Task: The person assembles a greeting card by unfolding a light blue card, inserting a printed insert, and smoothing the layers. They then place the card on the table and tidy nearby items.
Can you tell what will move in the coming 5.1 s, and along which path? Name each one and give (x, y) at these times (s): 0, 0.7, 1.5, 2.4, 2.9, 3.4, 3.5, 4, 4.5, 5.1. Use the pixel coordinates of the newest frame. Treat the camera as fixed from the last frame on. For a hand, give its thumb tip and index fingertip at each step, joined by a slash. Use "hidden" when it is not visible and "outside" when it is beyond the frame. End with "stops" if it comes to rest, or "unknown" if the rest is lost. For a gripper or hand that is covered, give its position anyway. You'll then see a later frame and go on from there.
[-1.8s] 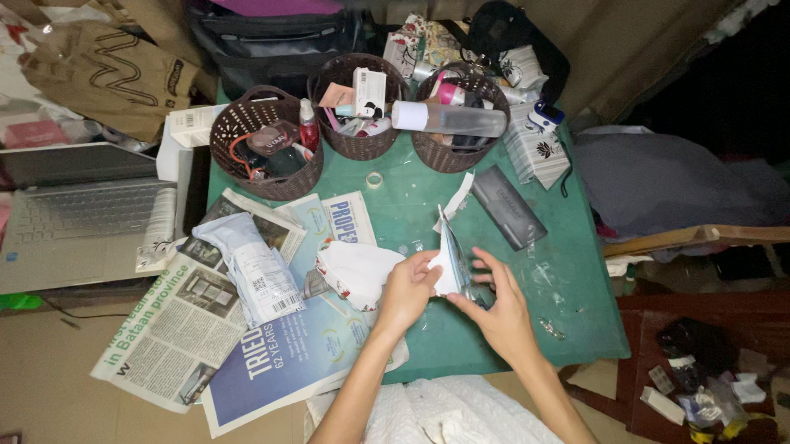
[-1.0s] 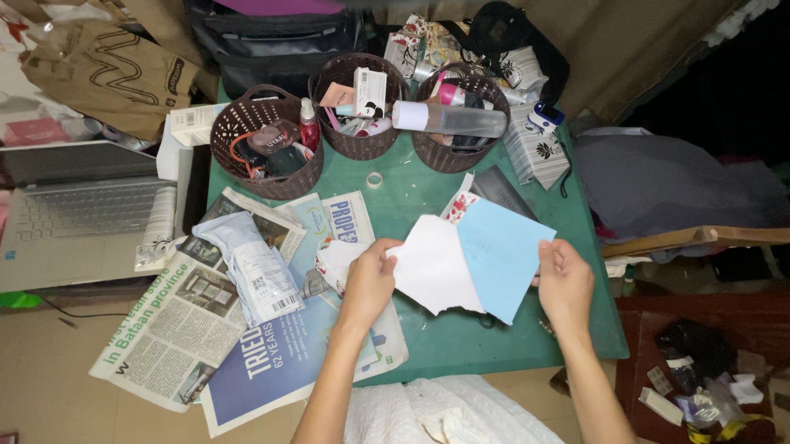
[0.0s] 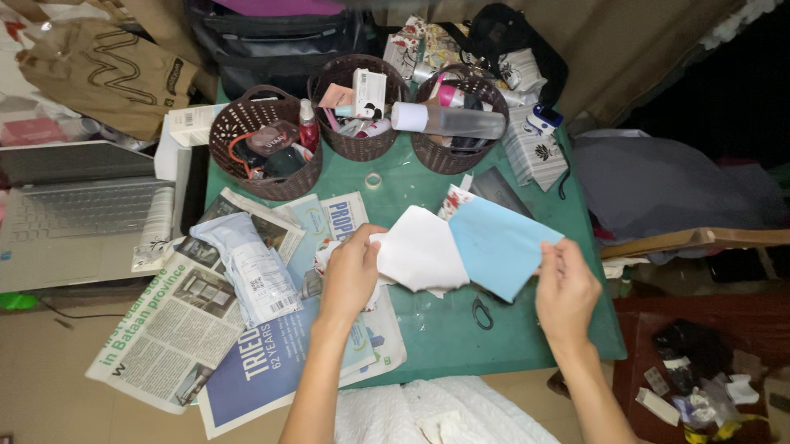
light blue envelope: (502, 247) (447, 270) (482, 262) (473, 245) (473, 251) (474, 253) (471, 257) (475, 259) (471, 268) (468, 271)
floral wrapping paper: (421, 250) (420, 235) (446, 236) (443, 206) (445, 210) (446, 216) (444, 220) (451, 225) (450, 234) (448, 236)
left hand: (376, 248)/(381, 234) (418, 245)/(415, 209) (438, 276)/(423, 244) (425, 261)/(414, 216) (420, 266)/(420, 224) (433, 282)/(443, 252) (428, 288)/(446, 244) (427, 290)/(436, 259) (441, 298)/(438, 268) (428, 295)/(431, 278)
right hand: (545, 246)/(547, 244) (454, 295)/(460, 286) (486, 308)/(483, 300) (505, 308)/(512, 261) (494, 283)/(502, 245) (499, 286)/(503, 247) (496, 288)/(500, 249) (500, 289)/(501, 252) (503, 294)/(500, 257) (503, 292)/(498, 259)

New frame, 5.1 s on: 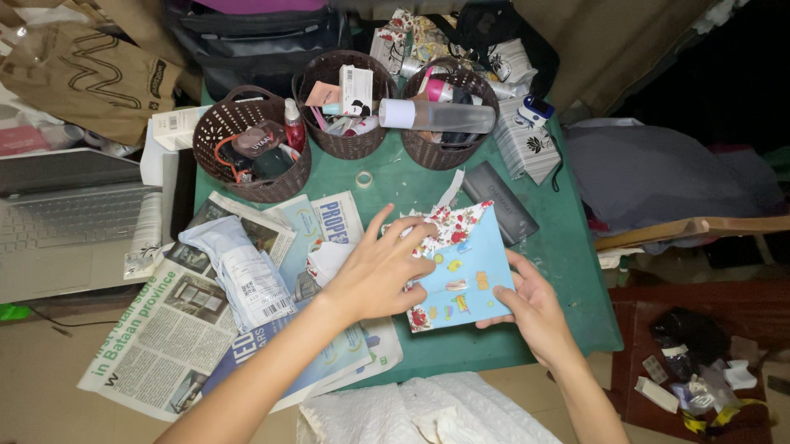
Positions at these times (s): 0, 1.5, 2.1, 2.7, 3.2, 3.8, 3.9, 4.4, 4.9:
light blue envelope: (459, 268) (455, 266) (446, 262) (458, 268) (449, 281) (513, 280) (512, 275) (487, 259) (456, 280)
floral wrapping paper: (438, 233) (435, 231) (428, 228) (385, 209) (360, 208) (216, 148) (250, 154) (321, 194) (320, 195)
left hand: (419, 293)/(422, 276) (442, 259)/(423, 209) (398, 241)/(402, 215) (316, 210)/(310, 188) (287, 188)/(283, 158) (158, 172)/(124, 140) (195, 180)/(177, 153) (287, 224)/(235, 183) (424, 266)/(417, 238)
right hand: (495, 288)/(489, 255) (483, 290)/(481, 255) (479, 286)/(476, 256) (497, 288)/(495, 263) (491, 291)/(484, 270) (554, 292)/(547, 273) (553, 289)/(549, 267) (527, 280)/(523, 257) (501, 271)/(483, 245)

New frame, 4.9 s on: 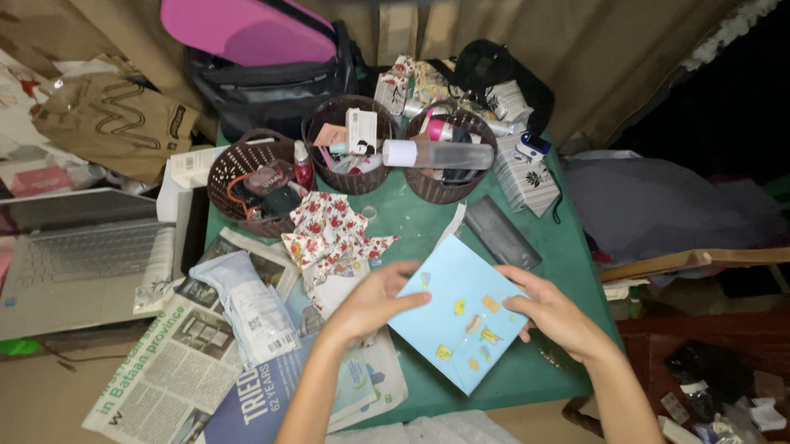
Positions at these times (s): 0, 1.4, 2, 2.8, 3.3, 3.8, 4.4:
light blue envelope: (460, 313) (427, 268) (421, 271) (417, 268) (408, 270) (416, 284) (418, 283)
red greeting card with yellow border: hidden hidden hidden (449, 236) (446, 263) (457, 281) (456, 280)
left hand: (428, 299)/(422, 271) (407, 286)/(407, 270) (404, 288)/(401, 269) (407, 287)/(400, 275) (384, 288)/(378, 262) (385, 303)/(388, 281) (376, 290)/(388, 279)
right hand: (504, 303)/(486, 278) (470, 288)/(475, 283) (471, 282)/(460, 266) (449, 276)/(464, 254) (490, 266)/(500, 255) (503, 286)/(495, 280) (465, 291)/(475, 256)

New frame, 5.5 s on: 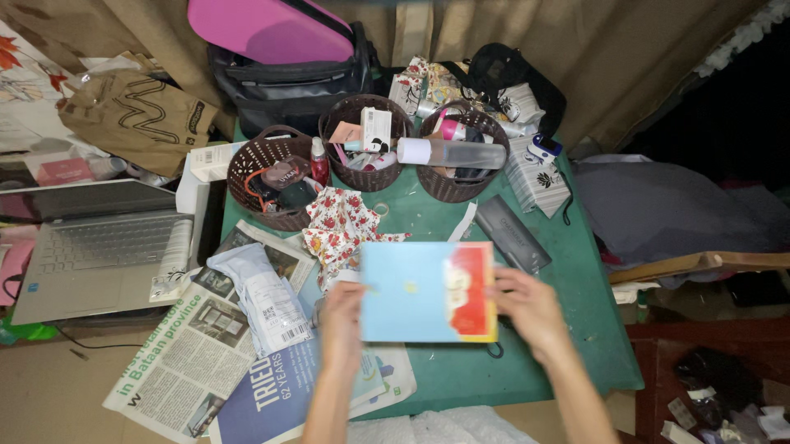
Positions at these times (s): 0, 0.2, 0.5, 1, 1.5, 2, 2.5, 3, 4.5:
light blue envelope: (412, 291) (390, 283) (393, 292) (408, 314) (385, 304) stops
red greeting card with yellow border: (469, 291) (473, 283) (503, 277) (488, 302) (457, 311) (448, 306) (453, 305) (460, 299) (459, 298)
clear sticker sheet: hidden hidden hidden hidden hidden hidden hidden (454, 311) (432, 321)
left hand: (362, 290)/(362, 289) (344, 286)/(344, 285) (344, 296)/(346, 295) (406, 323)/(382, 280) (473, 367)/(461, 270) (476, 331)/(449, 280) (458, 313)/(452, 284) (437, 322)/(443, 278) (431, 274)/(449, 254)
right hand: (488, 292)/(488, 274) (516, 282)/(514, 266) (548, 281)/(544, 265) (530, 295)/(520, 291) (486, 305)/(472, 300) (476, 304)/(462, 296) (479, 301)/(472, 289) (473, 312)/(480, 286) (456, 315)/(489, 274)

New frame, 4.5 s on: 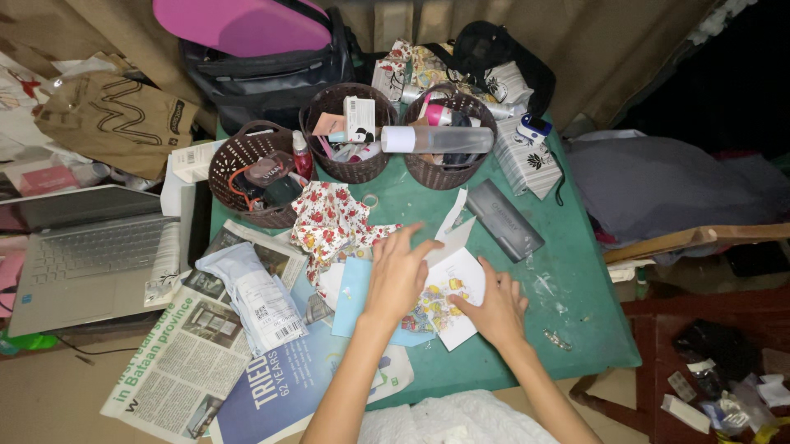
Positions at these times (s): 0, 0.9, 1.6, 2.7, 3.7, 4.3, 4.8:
red greeting card with yellow border: (452, 286) (452, 299) (485, 309) (488, 278) (513, 278) stops
clear sticker sheet: (426, 311) (432, 305) (441, 312) (455, 308) (390, 274) (380, 286) (380, 286)
left hand: (421, 265)/(438, 243) (435, 321)/(426, 277) (446, 301)/(445, 273) (440, 301)/(432, 287) (386, 281)/(369, 260) (457, 297)/(445, 283) (445, 292)/(444, 278)
right hand: (451, 303)/(483, 260) (466, 305)/(470, 285) (496, 306)/(533, 258) (524, 269)/(514, 270) (551, 275)/(540, 274) stops

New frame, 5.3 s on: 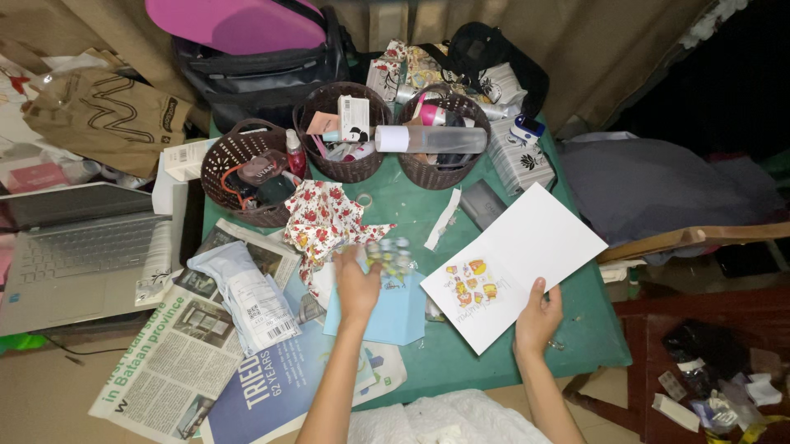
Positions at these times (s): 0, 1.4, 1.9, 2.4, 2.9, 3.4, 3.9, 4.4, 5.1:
red greeting card with yellow border: (513, 268) (503, 261) (493, 255) (453, 276) (452, 277) (456, 279) (468, 299) (483, 294) (488, 294)
sticker sheet with yellow cartoons: (470, 284) (383, 244) stops
left hand: (377, 259)/(357, 242) (388, 257)/(368, 236) (426, 277)/(430, 268) (418, 273)/(422, 253) (404, 262)/(417, 254) (419, 272)/(428, 264) (413, 298)/(422, 306) (382, 269)/(343, 250) (388, 264)/(374, 253)
right hand: (540, 281)/(538, 272) (530, 274)/(527, 263) (523, 275)/(522, 259) (499, 299)/(486, 276) (484, 296)/(487, 272) (491, 294)/(508, 256) (490, 295)/(488, 283) (507, 291)/(505, 280) (512, 293)/(512, 282)

